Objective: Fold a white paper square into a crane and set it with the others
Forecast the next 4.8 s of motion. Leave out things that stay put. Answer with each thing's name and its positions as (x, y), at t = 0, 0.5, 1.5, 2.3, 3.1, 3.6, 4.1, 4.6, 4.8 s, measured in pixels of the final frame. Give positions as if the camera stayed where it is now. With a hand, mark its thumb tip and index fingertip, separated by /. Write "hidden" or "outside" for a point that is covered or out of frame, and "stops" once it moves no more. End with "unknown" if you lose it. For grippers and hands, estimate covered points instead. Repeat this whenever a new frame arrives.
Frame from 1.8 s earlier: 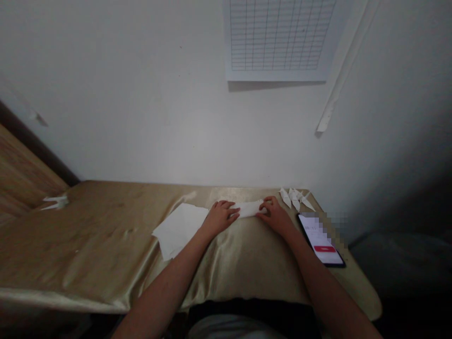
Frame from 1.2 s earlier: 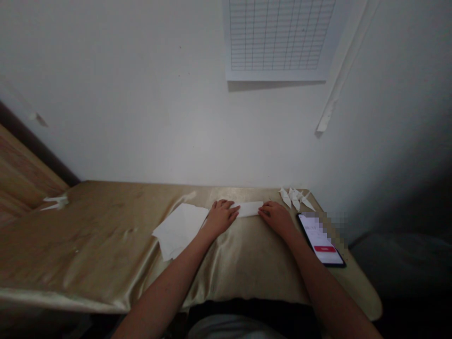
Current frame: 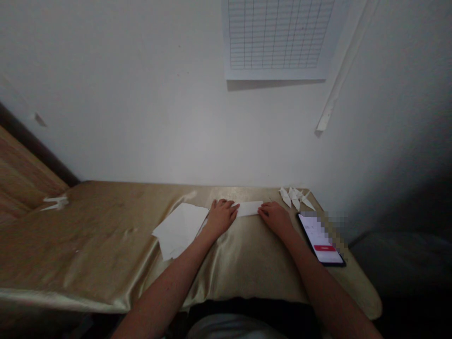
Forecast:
right hand: (260, 210)/(258, 212) (260, 210)/(259, 213) (261, 208)/(265, 213) (254, 217)/(247, 211) (253, 216)/(247, 210) stops

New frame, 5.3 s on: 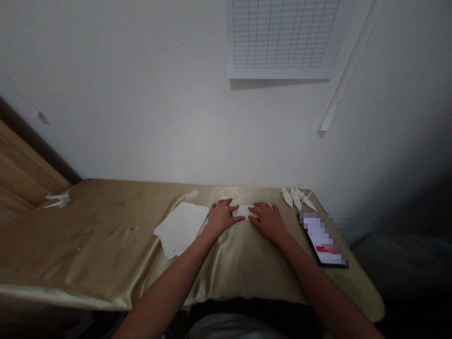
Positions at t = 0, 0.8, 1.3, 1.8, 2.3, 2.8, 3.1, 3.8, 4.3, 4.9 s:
right hand: (250, 216)/(249, 209) (249, 218)/(250, 208) (264, 217)/(262, 205) (275, 218)/(264, 208) (272, 212)/(265, 210) (256, 219)/(260, 208) (258, 220)/(261, 207) (270, 219)/(263, 209) (276, 218)/(263, 208) (262, 221)/(262, 207)

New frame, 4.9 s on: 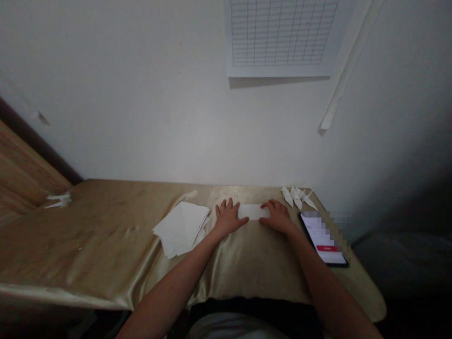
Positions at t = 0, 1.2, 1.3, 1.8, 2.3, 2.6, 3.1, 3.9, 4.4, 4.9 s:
white paper sheet folded in half: (252, 212) (252, 212) (252, 212) (253, 212) (253, 213) (253, 214) (254, 213) (255, 212) (259, 222) (253, 241)
left hand: (248, 220)/(239, 203) (244, 219)/(238, 203) (242, 220)/(238, 204) (236, 220)/(237, 204) (241, 215)/(238, 204) (243, 223)/(239, 204) (242, 222)/(239, 203) (241, 221)/(242, 202) (243, 209)/(242, 210) unknown
right hand: (262, 220)/(263, 207) (268, 218)/(264, 206) (270, 218)/(264, 206) (276, 218)/(266, 207) (279, 215)/(265, 207) (275, 217)/(265, 207) (272, 217)/(267, 199) (269, 210)/(267, 206) (271, 196)/(269, 217) (262, 230)/(263, 224)

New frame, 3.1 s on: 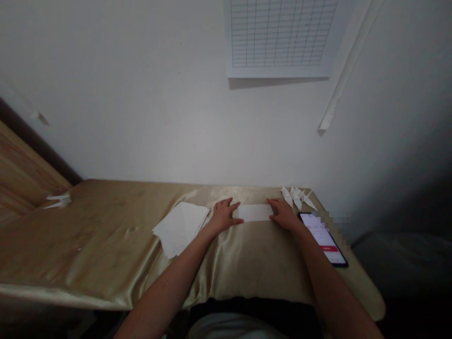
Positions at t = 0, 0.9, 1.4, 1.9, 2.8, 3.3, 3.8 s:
white paper sheet folded in half: (254, 213) (255, 212) (259, 222) (253, 241) (254, 228) (254, 223) (254, 216)
left hand: (242, 222)/(239, 203) (240, 221)/(242, 203) (242, 210)/(242, 210) unknown
right hand: (272, 217)/(267, 199) (268, 210)/(266, 206) (271, 197)/(268, 217) (262, 230)/(262, 225) (265, 230)/(262, 220) (264, 225)/(261, 214) (264, 218)/(263, 207)

